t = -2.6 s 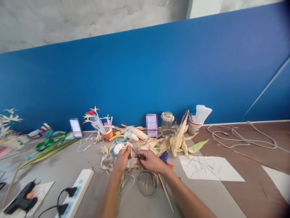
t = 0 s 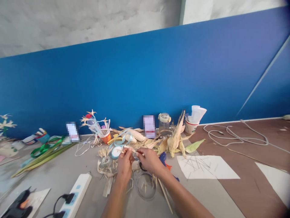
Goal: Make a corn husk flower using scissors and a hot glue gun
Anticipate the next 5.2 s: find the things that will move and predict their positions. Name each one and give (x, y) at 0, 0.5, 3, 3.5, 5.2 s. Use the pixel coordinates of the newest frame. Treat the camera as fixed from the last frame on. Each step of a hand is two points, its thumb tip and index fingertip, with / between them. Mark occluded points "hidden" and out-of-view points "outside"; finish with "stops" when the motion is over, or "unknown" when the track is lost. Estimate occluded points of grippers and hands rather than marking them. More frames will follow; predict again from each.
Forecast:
black-handled scissors: (141, 165) (141, 165) (139, 162) (136, 155) (135, 158)
small corn husk flower: (130, 149) (132, 148) hidden (122, 144) (126, 145)
right hand: (139, 154)/(137, 156) (143, 147)/(142, 151) (145, 163)/(141, 160) (135, 158)/(133, 157) (136, 162)/(133, 161)

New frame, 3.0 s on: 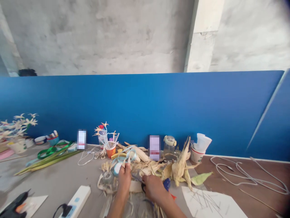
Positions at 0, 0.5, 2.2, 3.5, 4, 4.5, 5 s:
black-handled scissors: (142, 184) (141, 174) (139, 177) stops
right hand: (148, 187)/(144, 183) (140, 177)/(138, 175) (140, 182)/(137, 181) (140, 184)/(136, 183) (140, 184)/(136, 183) (139, 183)/(137, 181) (141, 183)/(139, 176)

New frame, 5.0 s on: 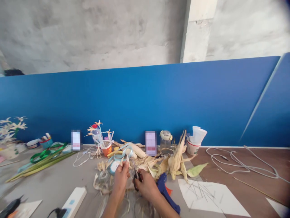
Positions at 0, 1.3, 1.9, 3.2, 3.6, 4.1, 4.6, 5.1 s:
black-handled scissors: (136, 176) (144, 168) (146, 163) (135, 182) (137, 184) (142, 182) stops
small corn husk flower: (125, 160) (136, 167) (136, 169) hidden (133, 163) (136, 170) (131, 163) (132, 162)
small corn husk strip: hidden hidden hidden hidden hidden (143, 162) (148, 158) (148, 158)
left hand: (129, 161)/(127, 168) (140, 168)/(137, 175) (142, 172)/(138, 176) unknown
right hand: (137, 180)/(136, 174) (139, 166)/(142, 160) (143, 165)/(145, 158) (140, 183)/(137, 185) (140, 175)/(137, 177) (141, 166)/(141, 168) (145, 160)/(147, 164) (145, 160)/(148, 164)

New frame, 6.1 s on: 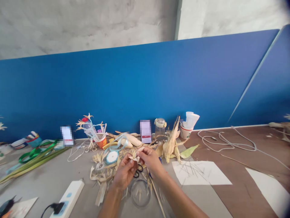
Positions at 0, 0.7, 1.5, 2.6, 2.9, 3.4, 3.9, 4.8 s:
blue hot glue gun: (160, 160) (160, 160) (160, 160) (160, 160) (160, 160) (155, 170) (156, 170) (147, 171)
small corn husk flower: (134, 157) (134, 156) (134, 158) (132, 154) (126, 150) stops
left hand: (133, 160)/(131, 160) (134, 159)/(134, 158) (135, 164)/(136, 159) (132, 158)/(129, 159) (128, 155)/(126, 156) stops
right hand: (137, 152)/(137, 155) (137, 153)/(137, 157) (136, 155)/(137, 159) (142, 147)/(144, 152) (144, 147)/(145, 152) (157, 173)/(157, 168) (163, 183)/(160, 163) (148, 181)/(145, 175)

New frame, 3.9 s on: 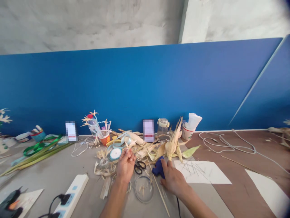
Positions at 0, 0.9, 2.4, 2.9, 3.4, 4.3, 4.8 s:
blue hot glue gun: (159, 168) (152, 167) (146, 162) stops
right hand: (165, 180)/(163, 161) (152, 176)/(150, 170) (145, 169)/(146, 169) stops

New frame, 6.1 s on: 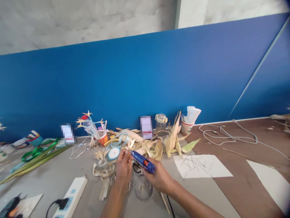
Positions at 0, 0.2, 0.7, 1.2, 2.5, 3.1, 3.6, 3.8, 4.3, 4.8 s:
blue hot glue gun: (144, 162) (145, 160) (145, 161) hidden (145, 162) (143, 165) (148, 164) (156, 164) (157, 168) (162, 167)

